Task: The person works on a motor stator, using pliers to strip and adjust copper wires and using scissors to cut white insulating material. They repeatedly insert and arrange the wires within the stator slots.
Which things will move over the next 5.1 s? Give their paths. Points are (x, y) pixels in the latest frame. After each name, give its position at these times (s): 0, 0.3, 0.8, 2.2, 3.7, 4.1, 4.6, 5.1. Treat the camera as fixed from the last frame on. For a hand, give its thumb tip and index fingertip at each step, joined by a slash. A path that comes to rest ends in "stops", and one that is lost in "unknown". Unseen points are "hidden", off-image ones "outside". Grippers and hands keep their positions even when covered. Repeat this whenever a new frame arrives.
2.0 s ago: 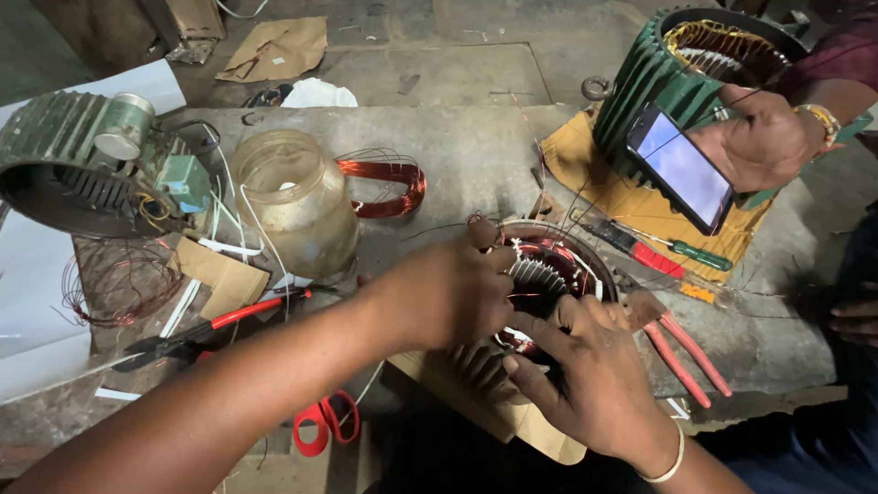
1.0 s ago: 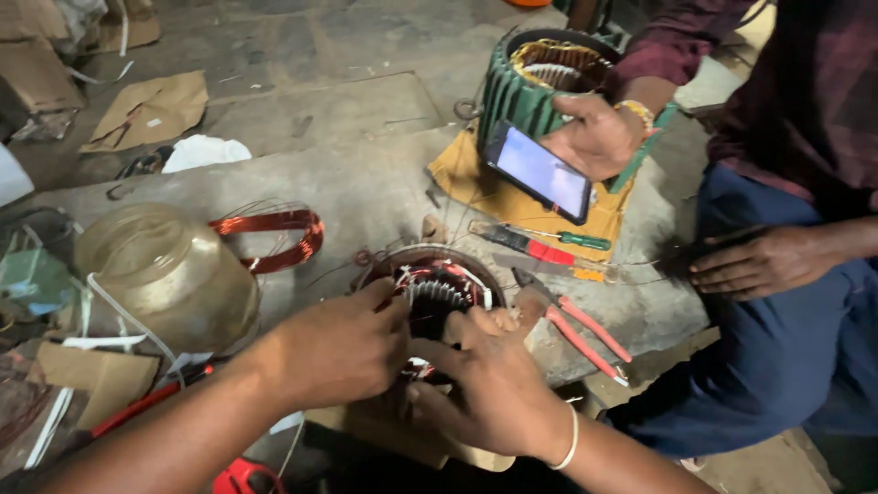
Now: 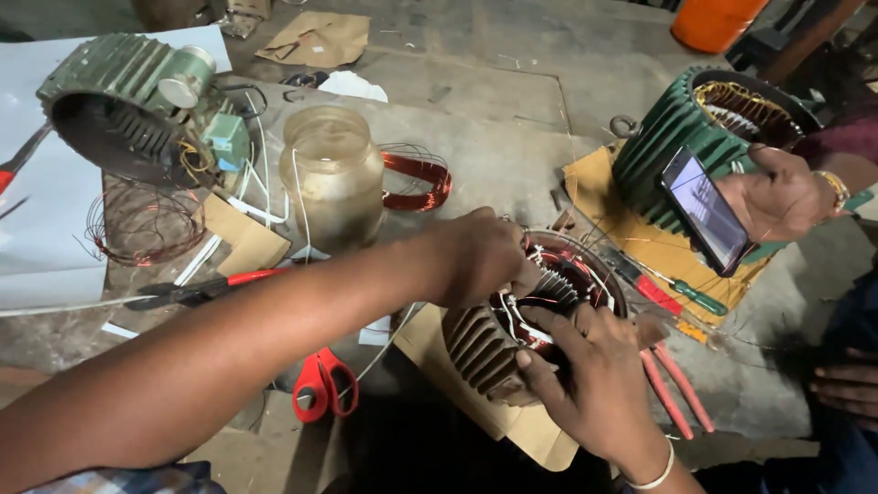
left hand: (502, 279)/(513, 292) (493, 290)/(488, 294) (495, 291)/(509, 300) (598, 393)/(574, 322) (541, 280)/(543, 223) (554, 337)/(554, 325) stops
right hand: (523, 355)/(528, 311) (527, 356)/(530, 315) (527, 359)/(529, 315) (576, 394)/(661, 331) (626, 300)/(634, 305) (610, 270)/(608, 251) (606, 255)/(614, 263) (830, 398)/(802, 383)

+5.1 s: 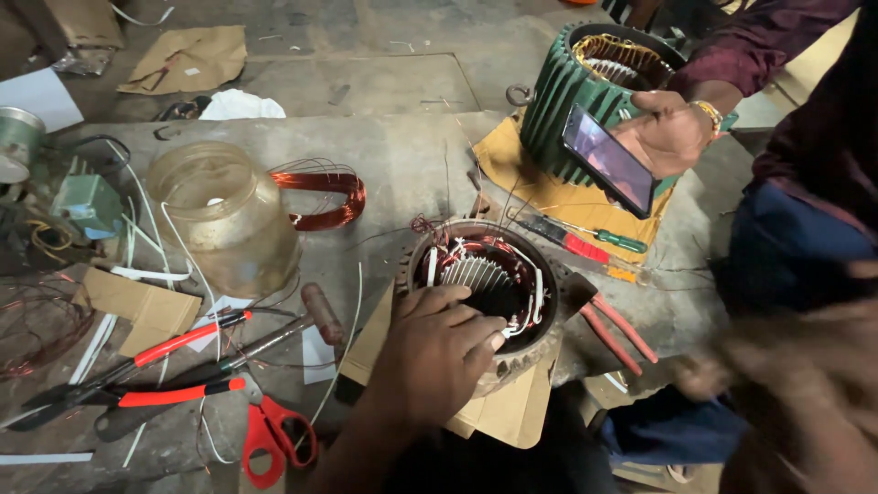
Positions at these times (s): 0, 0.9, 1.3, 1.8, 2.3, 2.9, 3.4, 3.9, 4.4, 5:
brown finned motor stator with copper windings: (480, 298) (509, 294) (491, 301) stops
red-handled scissors: (263, 416) (263, 416) (263, 416) (296, 414) (392, 451) (431, 446) (415, 459) (365, 446) (341, 441) (455, 455)
white insulating sleeve: (351, 339) (351, 339) (351, 339) (351, 339) (351, 339) (354, 341) (316, 373) (341, 380) (317, 370) (342, 381)
left hand: (493, 343)/(497, 325) (456, 296)/(454, 257) (418, 402)/(412, 384) (285, 449)/(255, 418) outside (338, 387)/(329, 379) (302, 384)/(307, 388) (308, 415)/(312, 416) (274, 395)/(273, 389) (335, 384)/(352, 373)
right hand: (749, 336)/(724, 326) (608, 338)/(572, 311) (595, 401)/(589, 377) (408, 486)/(398, 478) outside outside/(431, 475) outside/(417, 478) (397, 474)/(372, 484) (371, 483)/(348, 493) outside/(466, 466)

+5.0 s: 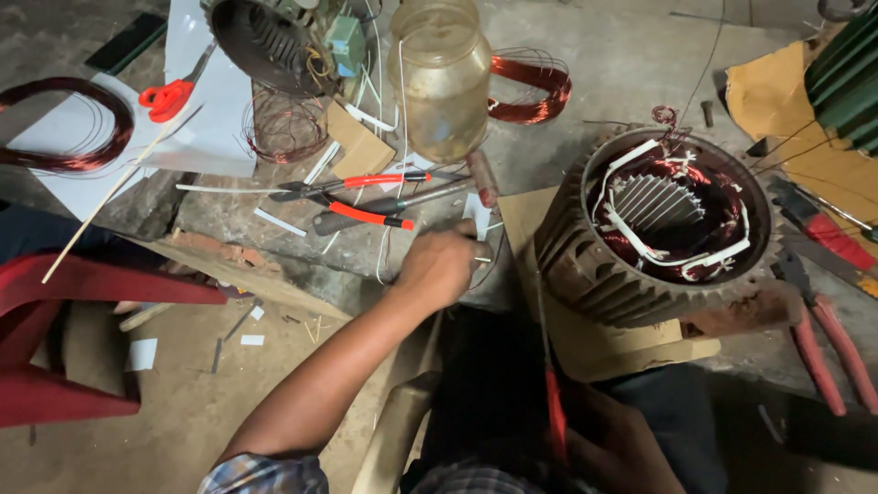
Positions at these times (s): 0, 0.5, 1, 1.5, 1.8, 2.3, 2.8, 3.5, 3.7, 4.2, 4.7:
red-handled scissors: (550, 373) (493, 324) (457, 236) (475, 237) stops
white insulating sleeve: (479, 259) (406, 271) (452, 296) (556, 344) (533, 261) (470, 13) (456, 5) outside outside outside (471, 44)
left hand: (472, 260)/(489, 258) (445, 271)/(444, 253) (462, 303)/(492, 286) (564, 360)/(574, 351) (542, 292)/(555, 278) (505, 81)/(514, 74) (483, 74)/(490, 71) (447, 56)/(469, 61) (443, 49)/(464, 55) (459, 56)/(473, 56) (514, 108)/(520, 106)
right hand: (564, 437)/(556, 387) (518, 368)/(534, 347) (494, 354)/(486, 338) (582, 379)/(585, 375) (683, 228)/(686, 208) (547, 136)/(545, 121) (518, 131)/(522, 115) (512, 121)/(521, 116) (509, 127)/(518, 122) (508, 128)/(514, 121) (547, 160)/(545, 148)

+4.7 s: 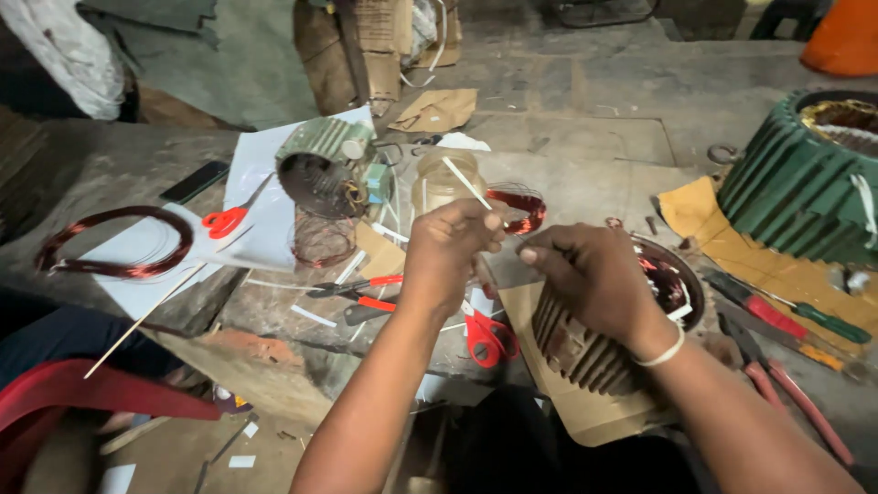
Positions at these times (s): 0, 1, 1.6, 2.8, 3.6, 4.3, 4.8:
white insulating sleeve: (466, 184) (621, 289) (615, 285) hidden (661, 374) stops
pliers with faded pink-red handles: (771, 377) (771, 365) (759, 350) stops
flat scraping blade with yellow-orange handle: (809, 350) (809, 350) (809, 350) (747, 394) (697, 398) (694, 429) (689, 403)
left hand: (498, 221)/(502, 220) (602, 303)/(618, 298) (605, 306)/(611, 298) (631, 368)/(656, 356) stops
right hand: (525, 253)/(523, 246) (783, 348)/(766, 325) outside (758, 416)/(748, 383) (695, 404)/(706, 376) (664, 414)/(706, 425) (674, 396)/(706, 397)

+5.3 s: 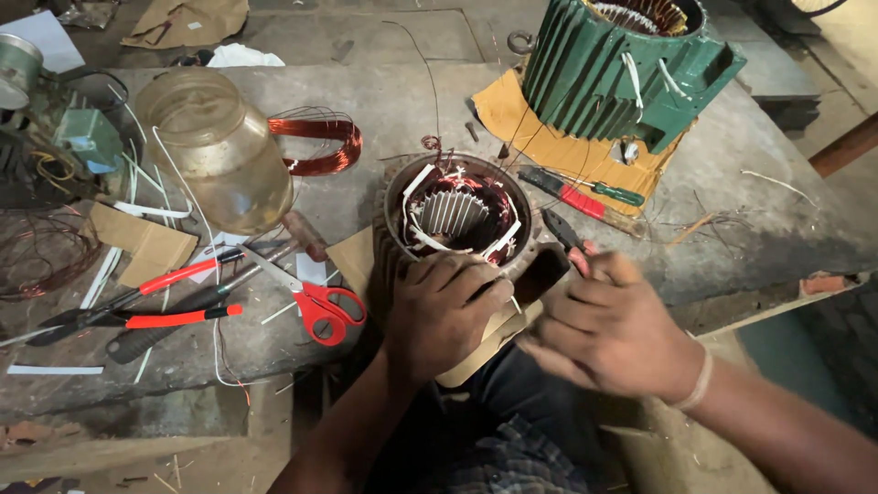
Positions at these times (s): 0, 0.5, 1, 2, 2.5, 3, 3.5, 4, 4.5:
flat scraping blade with yellow-orange handle: (672, 244) (628, 316) (568, 346) (561, 424) (547, 420) (574, 413) (573, 415) (543, 330) (566, 330)
right hand: (528, 336)/(549, 328) (521, 337)/(561, 342) (564, 339)/(557, 323) (546, 342)/(522, 308) (543, 324)/(526, 292) (569, 316)/(557, 290) (566, 318)/(550, 295) (519, 345)/(515, 311) (538, 335)/(522, 315)

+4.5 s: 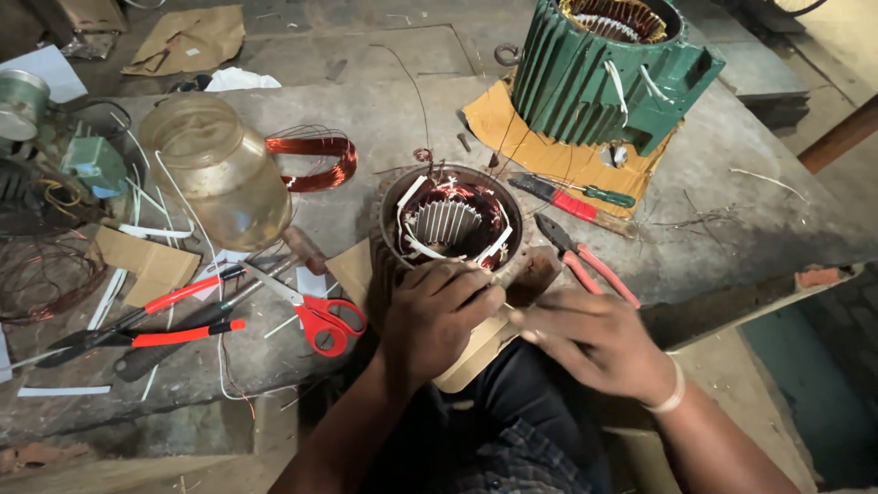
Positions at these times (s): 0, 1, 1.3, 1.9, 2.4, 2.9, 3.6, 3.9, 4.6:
flat scraping blade with yellow-orange handle: (563, 327) (619, 324) (554, 354) (582, 331) (539, 334) (565, 336) (548, 337) (635, 274) (546, 318)
right hand: (536, 334)/(519, 314) (516, 343)/(539, 337) (521, 340)/(552, 337) (592, 344)/(561, 306) (519, 346)/(517, 314) (550, 341)/(553, 306) (536, 349)/(538, 299) (558, 330)/(525, 308) (545, 327)/(543, 305)

